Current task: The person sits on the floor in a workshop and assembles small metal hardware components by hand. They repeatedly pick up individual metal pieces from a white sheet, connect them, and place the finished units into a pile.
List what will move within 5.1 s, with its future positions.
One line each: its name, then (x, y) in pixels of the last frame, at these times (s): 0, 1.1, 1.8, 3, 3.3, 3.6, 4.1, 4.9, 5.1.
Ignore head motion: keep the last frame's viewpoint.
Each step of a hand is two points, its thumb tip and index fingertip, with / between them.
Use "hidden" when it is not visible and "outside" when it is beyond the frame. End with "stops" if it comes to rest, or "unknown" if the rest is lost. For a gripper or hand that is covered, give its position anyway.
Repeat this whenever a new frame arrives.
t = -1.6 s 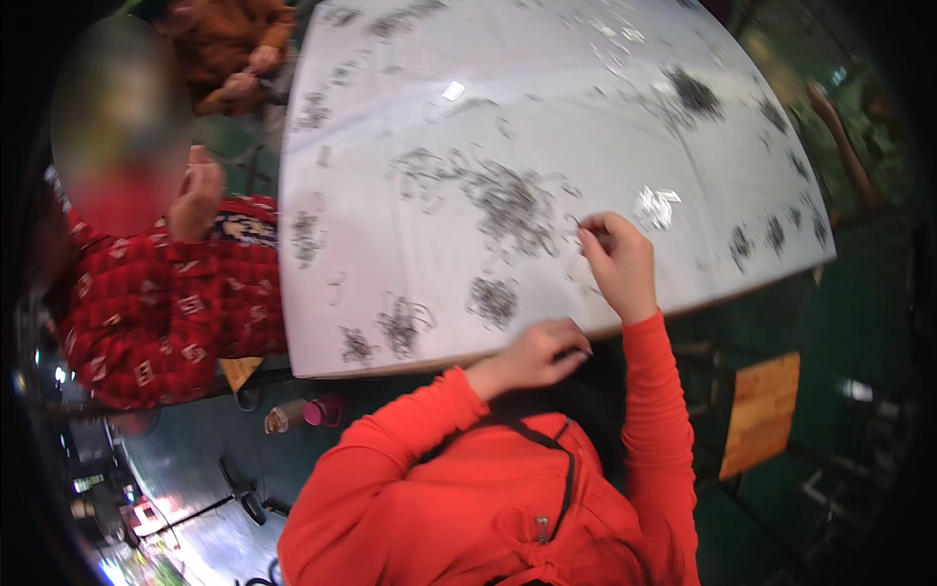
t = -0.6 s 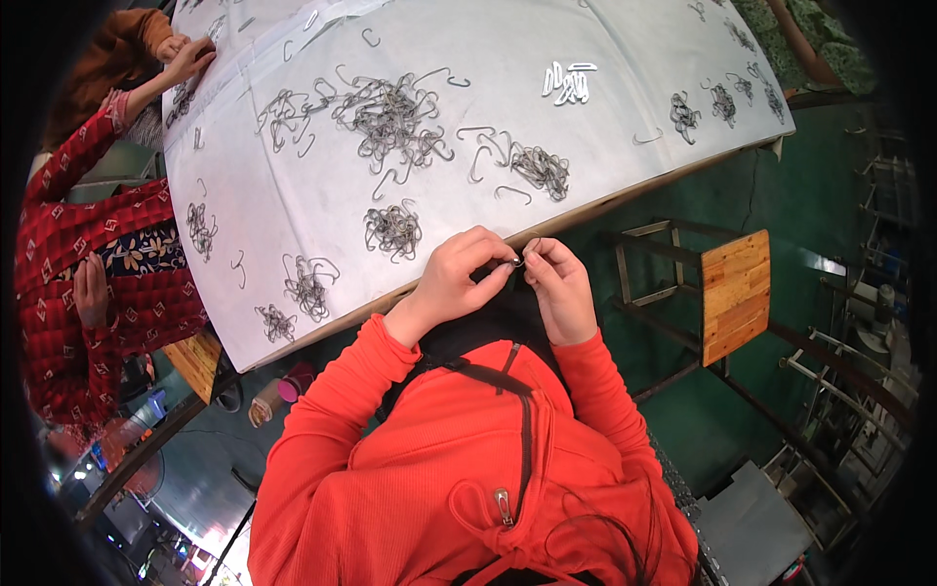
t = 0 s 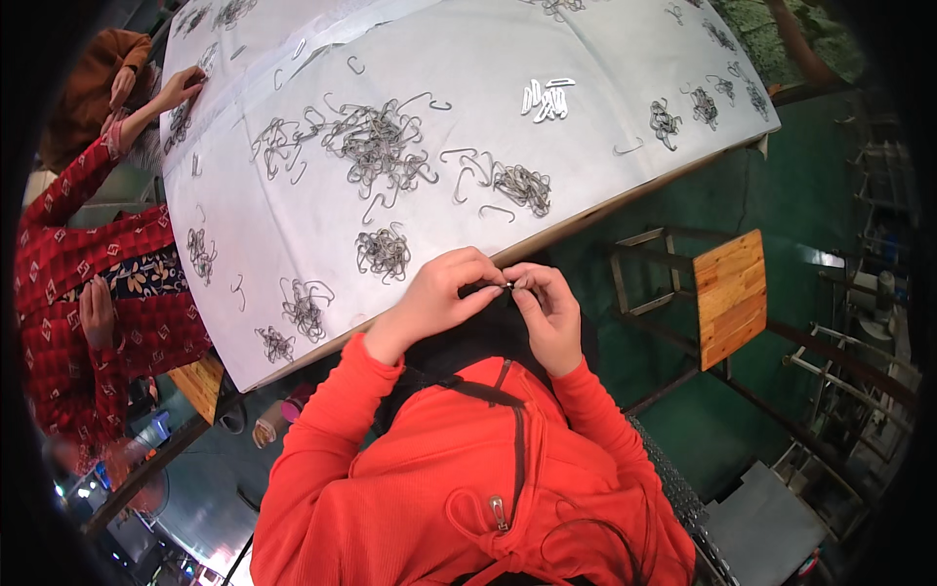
chain of metal hooks and clips: (507, 286) hidden (511, 285) (497, 272) (502, 274) (500, 272) (500, 271) (514, 288) (526, 290)
shiny flat metal clip: hidden (465, 240) (508, 269) (498, 272) (503, 274) (501, 271) (500, 270) hidden hidden
bent wire hook: hidden hidden hidden hidden (427, 158) (468, 167) (510, 266) (523, 291) (541, 295)
shiny flat metal clip: hidden hidden hidden (522, 99) (522, 99) (522, 99) (522, 99) (539, 159) (544, 176)
left hand: (495, 291)/(498, 280) (456, 246)/(454, 237) (508, 272)/(507, 266) (493, 279)/(495, 271) (496, 279)/(496, 271) (496, 277)/(496, 270) (492, 277)/(493, 270) (526, 102)/(515, 90) (517, 100)/(512, 84)

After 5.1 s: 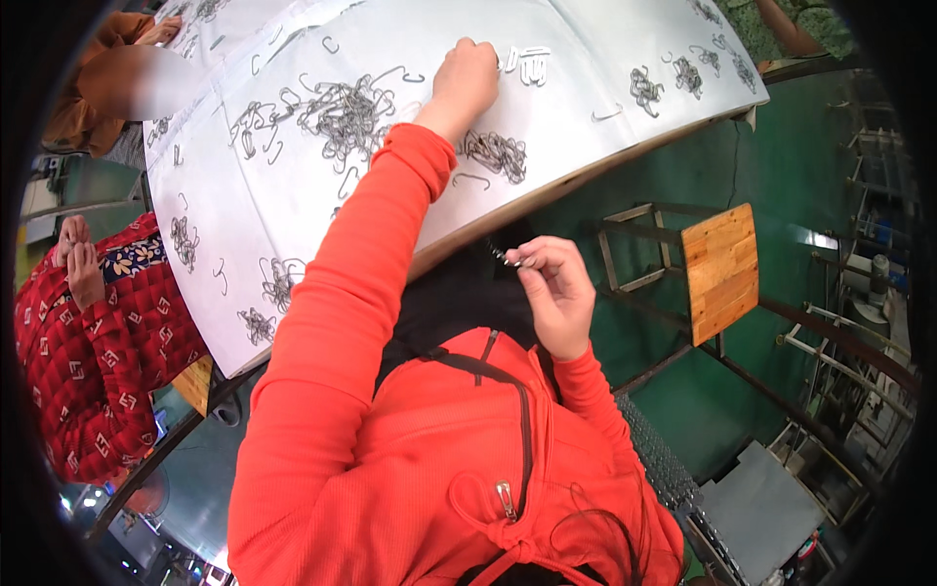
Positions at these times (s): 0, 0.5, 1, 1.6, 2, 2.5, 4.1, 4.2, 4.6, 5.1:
chain of metal hooks and clips: (504, 258) (514, 244) (506, 244) (481, 242) (488, 241) (484, 239) (484, 253) (486, 254) (486, 261) (516, 249)
shiny flat metal clip: (519, 141) (530, 186) (503, 239) (492, 240) (485, 241) (482, 239) hidden hidden hidden hidden
bent wire hook: hidden hidden hidden (398, 144) (440, 120) (515, 237) (496, 252) (498, 253) (502, 268) (539, 254)
shiny flat metal clip: hidden hidden hidden hidden hidden (509, 58) (509, 58) (509, 58) (519, 80) (533, 113)
left hand: (494, 71)/(488, 56) (525, 191)/(528, 183) (495, 247)/(500, 239) (479, 248)/(480, 236) (484, 249)/(484, 238) (478, 246)/(480, 237) (477, 257)/(479, 247) (476, 259)/(480, 249) (517, 65)/(506, 56) (524, 132)/(533, 120)
right hand: (520, 268)/(526, 265) (523, 259)/(529, 255) (506, 258)/(512, 249) (403, 146)/(413, 136) (442, 129)/(450, 127) (519, 247)/(510, 229) (493, 258)/(503, 254) (495, 261)/(505, 257) (502, 274)/(511, 272) (539, 259)/(547, 258)

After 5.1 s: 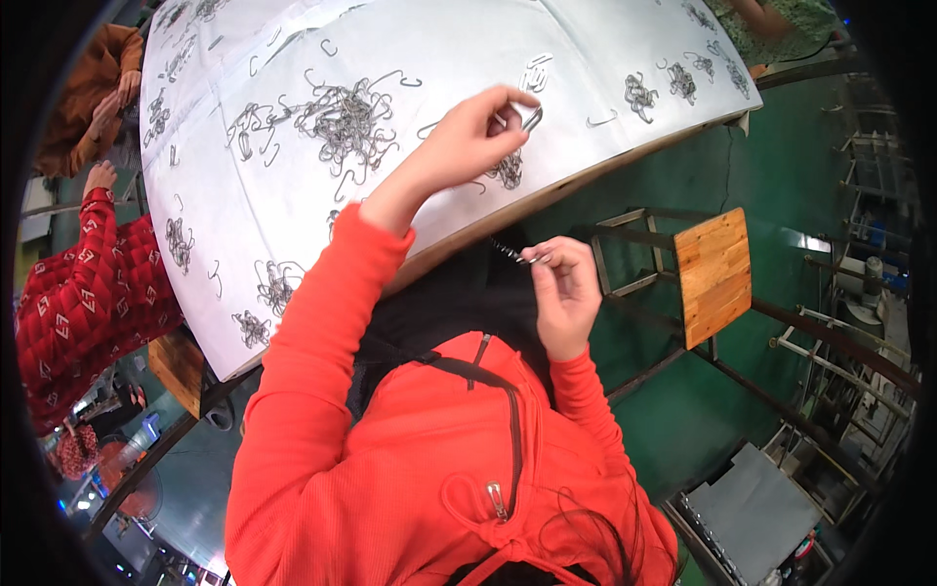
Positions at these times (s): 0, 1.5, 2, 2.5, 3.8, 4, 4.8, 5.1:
chain of metal hooks and clips: (512, 253) (482, 249) (487, 248) (485, 248) (484, 247) (492, 252) (503, 256) (510, 269)
shiny flat metal clip: (531, 119) (474, 249) (475, 247) (474, 247) (475, 244) (484, 249) (499, 253) hidden
bent wire hook: hidden (382, 141) (407, 141) (427, 130) (497, 244) (502, 246) (516, 245) (525, 272)
left hand: (522, 138)/(531, 126) (476, 257)/(476, 249) (478, 259)/(480, 252) (476, 256)/(479, 248) (477, 255)/(480, 249) (482, 258)/(485, 250) (492, 259)/(496, 252) (491, 259)/(499, 248)
right hand: (535, 264)/(543, 263) (396, 145)/(384, 138) (412, 145)/(418, 134) (436, 128)/(436, 124) (501, 247)/(499, 245) (505, 248)/(504, 247) (521, 247)/(519, 250) (515, 280)/(521, 276)

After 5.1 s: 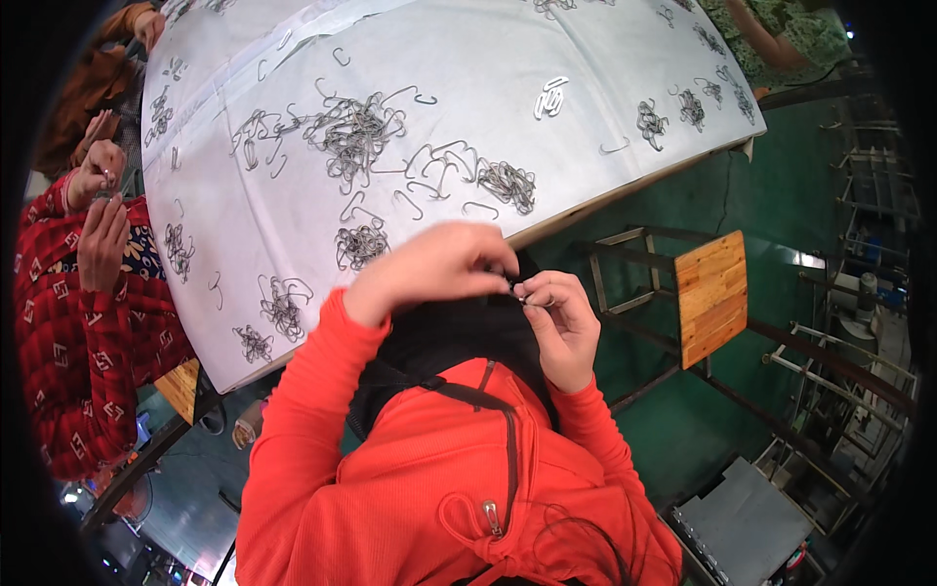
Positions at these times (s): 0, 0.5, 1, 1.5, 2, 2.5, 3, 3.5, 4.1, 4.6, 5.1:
chain of metal hooks and clips: (518, 296) (513, 282) (516, 277) (525, 282) (511, 357) (507, 345) (518, 337) (533, 342) (524, 303) (527, 305) (531, 314)
bent wire hook: (533, 299) (534, 291) (524, 274) hidden hidden hidden hidden hidden hidden hidden hidden
shiny flat metal clip: hidden hidden (527, 251) (527, 279) (511, 357) (507, 345) (518, 337) (533, 342) (524, 303) (527, 305) (531, 313)
bent wire hook: hidden hidden hidden hidden hidden (378, 129) (420, 109) hidden hidden (560, 340) (555, 329)
left hand: (499, 284)/(507, 273) (532, 110)/(526, 103) (523, 256)/(522, 253) (515, 289)/(518, 283) (497, 355)/(502, 350) (496, 348)/(498, 340) (509, 337)/(512, 331) (517, 341)/(526, 335) (518, 304)/(521, 301) (518, 310)/(523, 302) (521, 315)/(524, 309)
right hand: (523, 306)/(529, 303) (535, 301)/(539, 296) (520, 285)/(527, 277) (509, 291)/(520, 277) (408, 185)/(401, 180) (377, 133)/(379, 132) (430, 124)/(426, 112) (552, 298)/(550, 290) (525, 404)/(520, 398) (553, 340)/(557, 327) (554, 335)/(558, 331)

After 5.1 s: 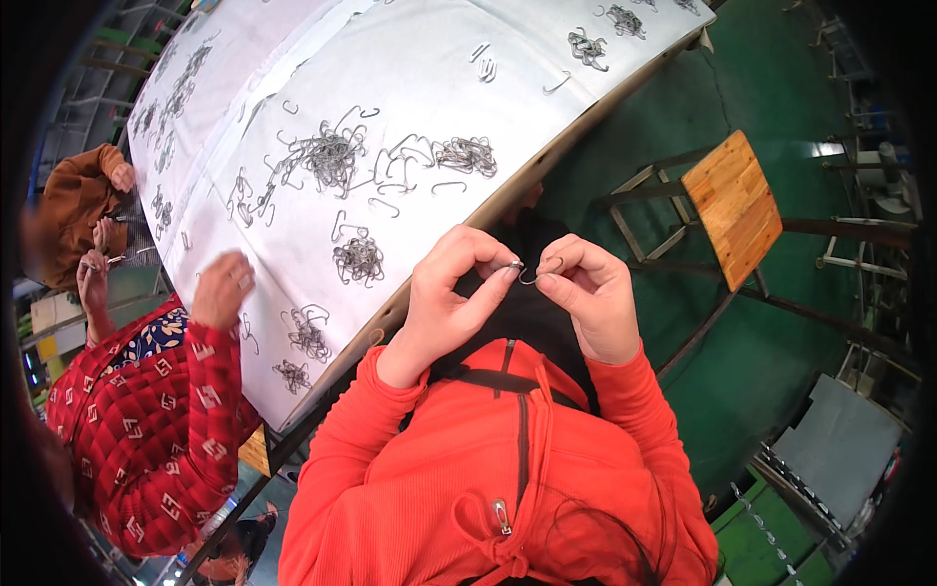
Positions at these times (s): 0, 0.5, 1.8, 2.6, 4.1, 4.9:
chain of metal hooks and clips: (517, 267) (528, 270) (716, 211) (767, 363) (781, 537) (786, 539)
bent wire hook: (540, 272) (544, 258) (895, 243) hidden hidden hidden
left hand: (508, 271)/(507, 263) (515, 275)/(516, 266) (361, 161)/(353, 143) (447, 203)/(464, 188) (538, 172)/(547, 162) (538, 177)/(545, 169)

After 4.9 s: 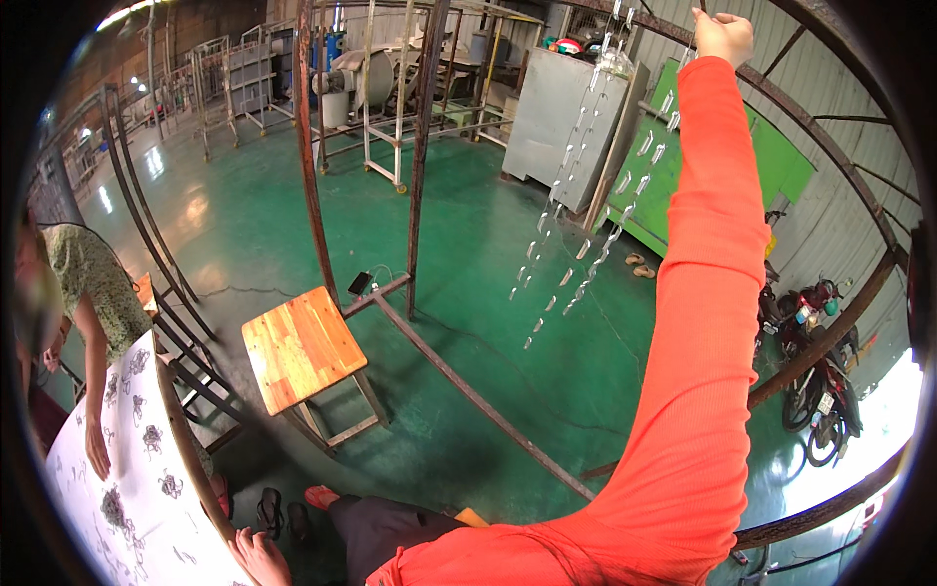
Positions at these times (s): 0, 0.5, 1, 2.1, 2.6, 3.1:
chain of metal hooks and clips: (627, 198) (633, 209) (617, 207) (623, 232) stops
right hand: (700, 9)/(718, 19) (695, 24)/(708, 30) (692, 28)/(697, 36) (709, 122)/(722, 121) (543, 334)/(554, 321) (544, 333)/(544, 333)

